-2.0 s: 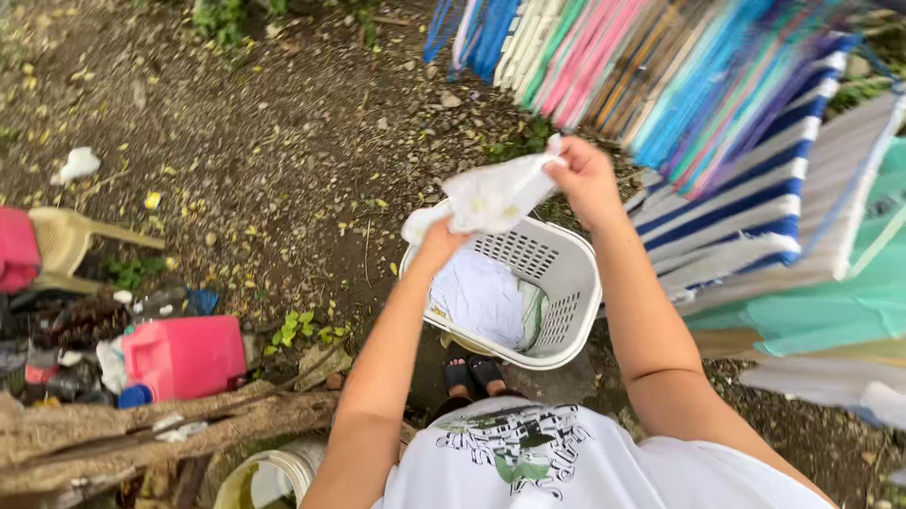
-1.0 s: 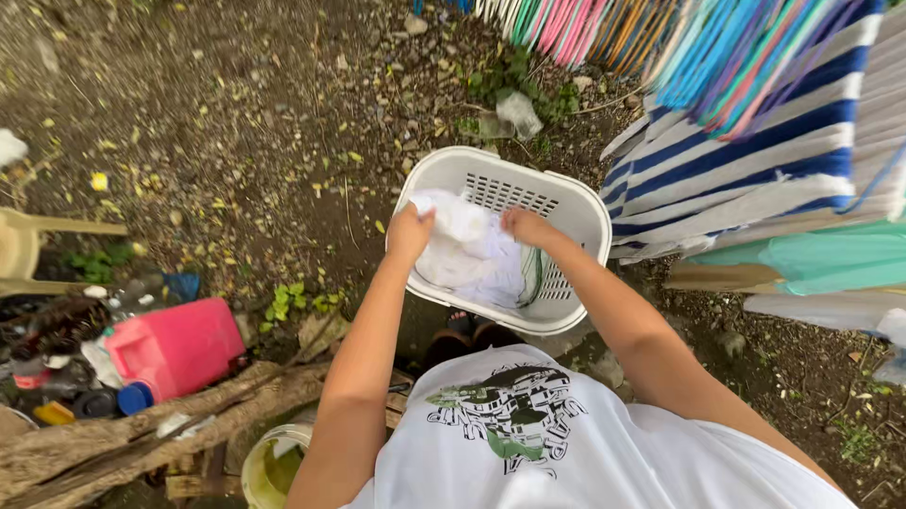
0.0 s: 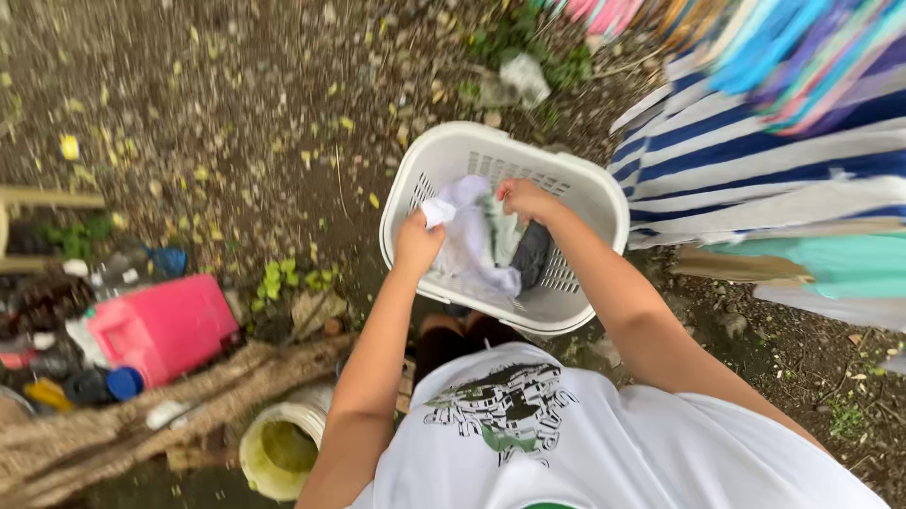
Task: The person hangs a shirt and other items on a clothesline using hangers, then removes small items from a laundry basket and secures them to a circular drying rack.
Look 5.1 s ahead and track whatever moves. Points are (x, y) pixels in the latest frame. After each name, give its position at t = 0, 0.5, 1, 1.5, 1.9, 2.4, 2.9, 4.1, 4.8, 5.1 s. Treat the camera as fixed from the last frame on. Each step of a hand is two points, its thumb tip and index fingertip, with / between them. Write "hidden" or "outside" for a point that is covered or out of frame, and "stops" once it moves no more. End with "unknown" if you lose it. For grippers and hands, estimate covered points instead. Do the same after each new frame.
green and white striped towel: (501, 229) (599, 220) (858, 233) outside outside outside outside outside outside outside
small thin white cloth: (439, 215) (482, 246) (729, 290) (882, 480) outside outside outside outside outside outside
left hand: (444, 226)/(441, 214) (526, 231)/(529, 198) (776, 212)/(829, 195) outside outside outside outside outside outside outside
right hand: (505, 214)/(503, 205) (702, 210)/(741, 197) (660, 288)/(678, 232) outside outside outside outside outside outside outside

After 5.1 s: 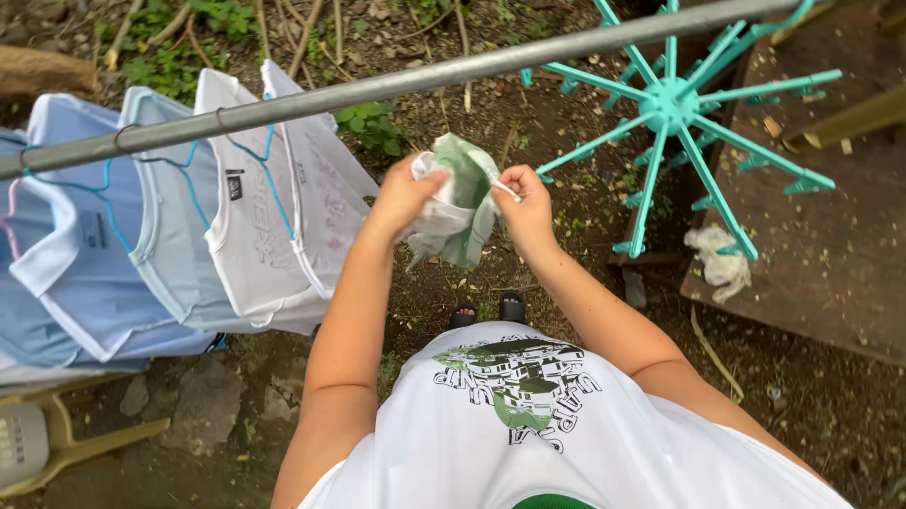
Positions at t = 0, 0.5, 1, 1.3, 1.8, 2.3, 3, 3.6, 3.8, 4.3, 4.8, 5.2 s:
green and white striped towel: (462, 198) (480, 178) (475, 212) (463, 201) (446, 218) (468, 195) (516, 177) (522, 212) (515, 212) (515, 196) (522, 222) (520, 245)
small thin white cloth: (432, 212) (480, 261) (462, 186) (422, 249) (371, 252) (416, 231) (489, 201) (485, 206) (485, 205) (477, 206) (478, 228) (476, 235)
teal circular clip hanger: (668, 103) (668, 103) (668, 103) (668, 103) (668, 103) (668, 103) (648, 127) (635, 117) (635, 122) (628, 116) (625, 129) (611, 130)
left hand: (443, 175)/(442, 164) (468, 182)/(467, 171) (468, 190)/(470, 163) (423, 196)/(437, 179) (360, 200)/(364, 190) (399, 167)/(396, 162) (484, 153)/(481, 151) (494, 152)/(487, 154) (493, 154)/(491, 151) (488, 154)/(486, 152) (493, 172)/(499, 177) (511, 207)/(497, 213)
right hand: (497, 188)/(502, 181) (491, 168)/(501, 167) (496, 174)/(481, 164) (492, 232)/(502, 214) (516, 198)/(519, 188) (546, 159)/(539, 147) (520, 133)/(516, 114) (516, 142)/(514, 126) (516, 147)/(514, 132) (568, 158)/(551, 119) (573, 172)/(567, 169) (572, 174)/(569, 167)

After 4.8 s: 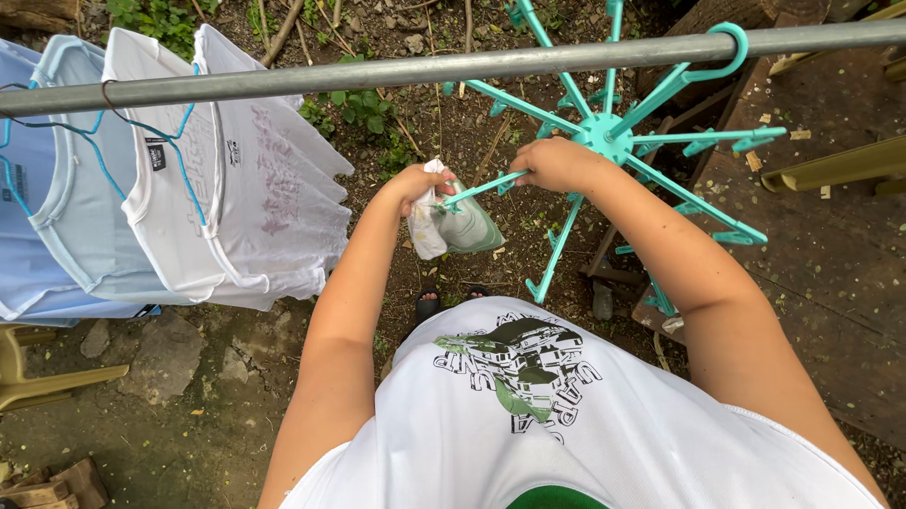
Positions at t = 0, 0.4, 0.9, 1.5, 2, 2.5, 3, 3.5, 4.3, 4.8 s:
green and white striped towel: (471, 226) (476, 247) (469, 229) (514, 221) (497, 250) (504, 233) (504, 236) (499, 223) (483, 228) (489, 229)
small thin white cloth: (426, 226) (429, 231) (452, 212) (512, 172) (512, 182) (508, 177) (498, 185) (507, 173) (494, 166) (453, 227)
teal circular clip hanger: (603, 140) (592, 139) (611, 159) (606, 151) (594, 147) (586, 149) (582, 144) (589, 137) (589, 139) (613, 129)
left hand: (447, 171)/(455, 176) (468, 207)/(455, 211) (482, 178)/(477, 160) (527, 192)/(533, 179) (531, 195)/(525, 190) (526, 193)/(523, 186) (520, 190)/(521, 186) (526, 181)/(526, 178) (515, 178)/(511, 174) (498, 163)/(495, 180)
right hand: (518, 186)/(515, 181) (514, 189)/(513, 180) (555, 191)/(527, 180) (553, 197)/(543, 181) (552, 196)/(538, 182) (545, 197)/(538, 188) (542, 188)/(537, 179) (547, 178)/(540, 167) (528, 193)/(510, 169) (518, 197)/(505, 178)

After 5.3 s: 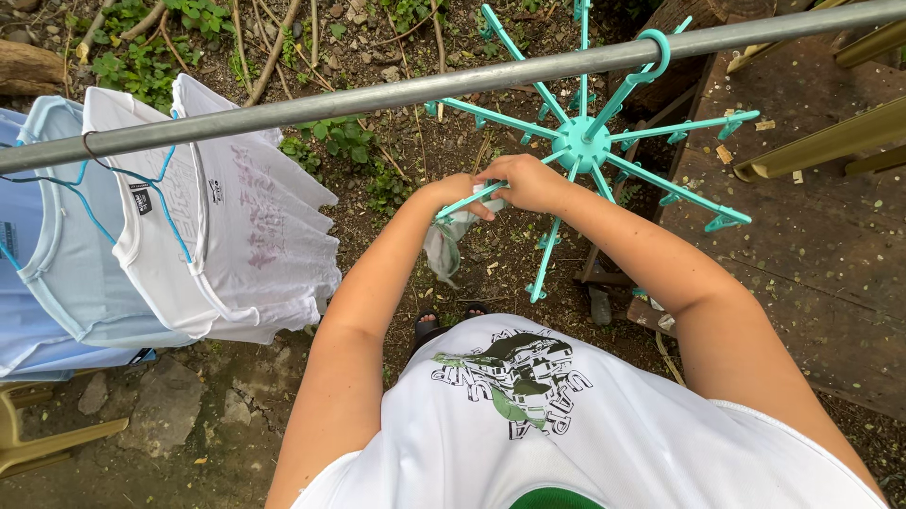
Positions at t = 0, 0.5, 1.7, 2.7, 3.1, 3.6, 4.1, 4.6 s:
green and white striped towel: (450, 243) (455, 233) (451, 236) (460, 217) stops
small thin white cloth: (484, 198) (456, 179) (432, 177) (360, 338) (380, 389) (540, 341) (685, 280) (695, 258)
teal circular clip hanger: (582, 143) (574, 149) (570, 150) (490, 163) (471, 176) (539, 151) stops
left hand: (488, 218)/(484, 203) (470, 198)/(465, 188) (453, 184)/(456, 184) (367, 262)/(355, 280) (414, 343)/(408, 363) (548, 287)/(554, 309) (688, 289)/(677, 250) (689, 254)/(688, 245)
right hand: (496, 200)/(478, 181) (486, 193)/(477, 180) (499, 192)/(498, 176) (500, 128)/(507, 129) (483, 185)/(491, 160) (572, 339)/(563, 314) (690, 264)/(682, 256) (655, 119)/(658, 80)

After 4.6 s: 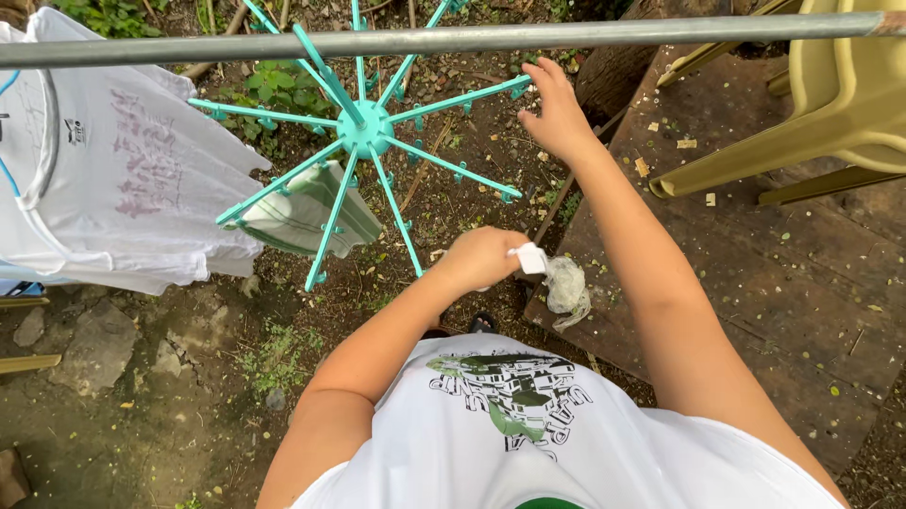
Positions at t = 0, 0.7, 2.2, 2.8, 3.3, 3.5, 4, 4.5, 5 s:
small thin white cloth: (529, 259) (513, 219) (477, 215) (466, 225) (487, 211) (479, 213) (476, 220) (444, 245) (444, 245)
left hand: (522, 254)/(528, 246) (524, 186)/(511, 186) (483, 205)/(473, 183) (443, 192)/(437, 187) (452, 191)/(456, 185) (451, 187)/(453, 184) (457, 183)/(460, 183) (410, 222)/(409, 208) (223, 362)/(223, 351)
right hand: (524, 117)/(525, 79) (534, 153)/(528, 129) (460, 177)/(477, 147) (465, 184)/(476, 182) (474, 180)/(482, 179) (472, 181)/(481, 179) (470, 184)/(479, 180) (419, 224)/(407, 200) (239, 395)/(224, 396)

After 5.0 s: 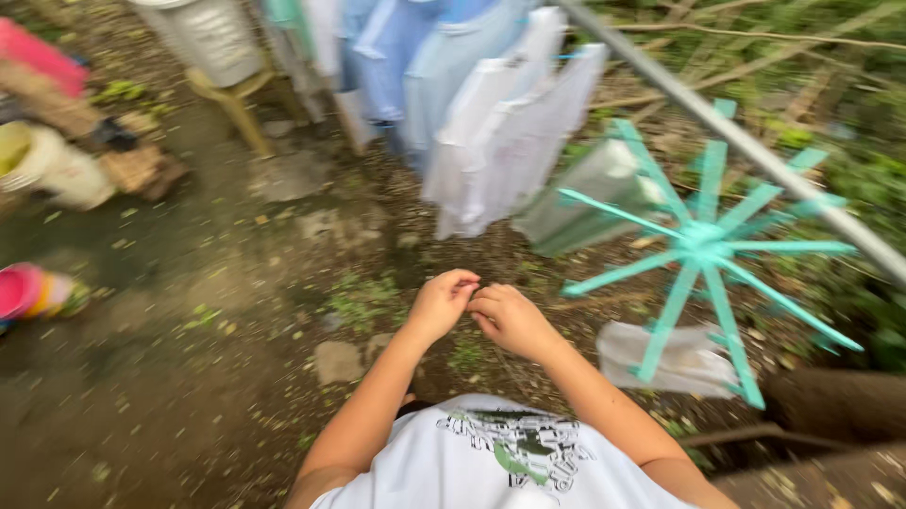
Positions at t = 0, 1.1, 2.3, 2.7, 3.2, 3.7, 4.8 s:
white washcloth: hidden hidden (208, 10) (208, 10) (208, 10) (210, 10) outside
left hand: (469, 286)/(474, 279) (138, 101)/(139, 96) outside outside outside outside outside
right hand: (478, 319)/(470, 309) (152, 73)/(144, 75) (166, 2)/(166, 5) (189, 30)/(195, 36) (189, 19)/(185, 21) (192, 25)/(192, 26) outside

